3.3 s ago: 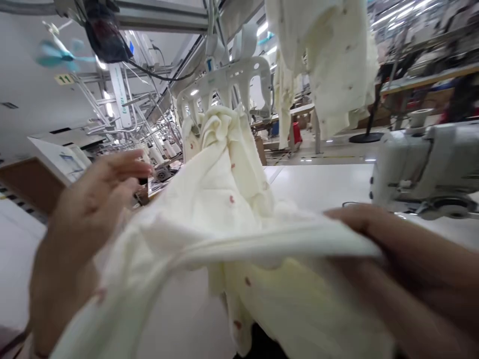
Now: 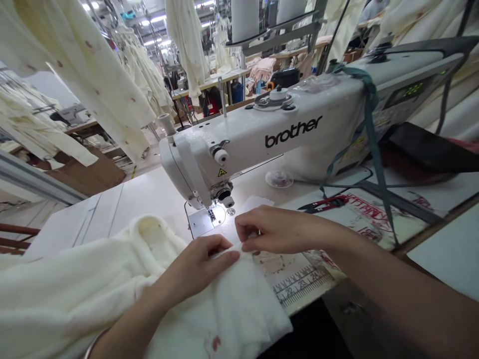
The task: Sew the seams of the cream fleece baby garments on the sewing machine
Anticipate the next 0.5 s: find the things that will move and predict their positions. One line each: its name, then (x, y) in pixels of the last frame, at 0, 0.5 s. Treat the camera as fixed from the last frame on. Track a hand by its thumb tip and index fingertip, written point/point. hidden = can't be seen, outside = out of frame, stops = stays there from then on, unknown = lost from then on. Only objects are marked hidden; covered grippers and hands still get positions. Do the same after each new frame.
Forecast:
right hand: (247, 248)/(251, 245) (246, 254)/(245, 254)

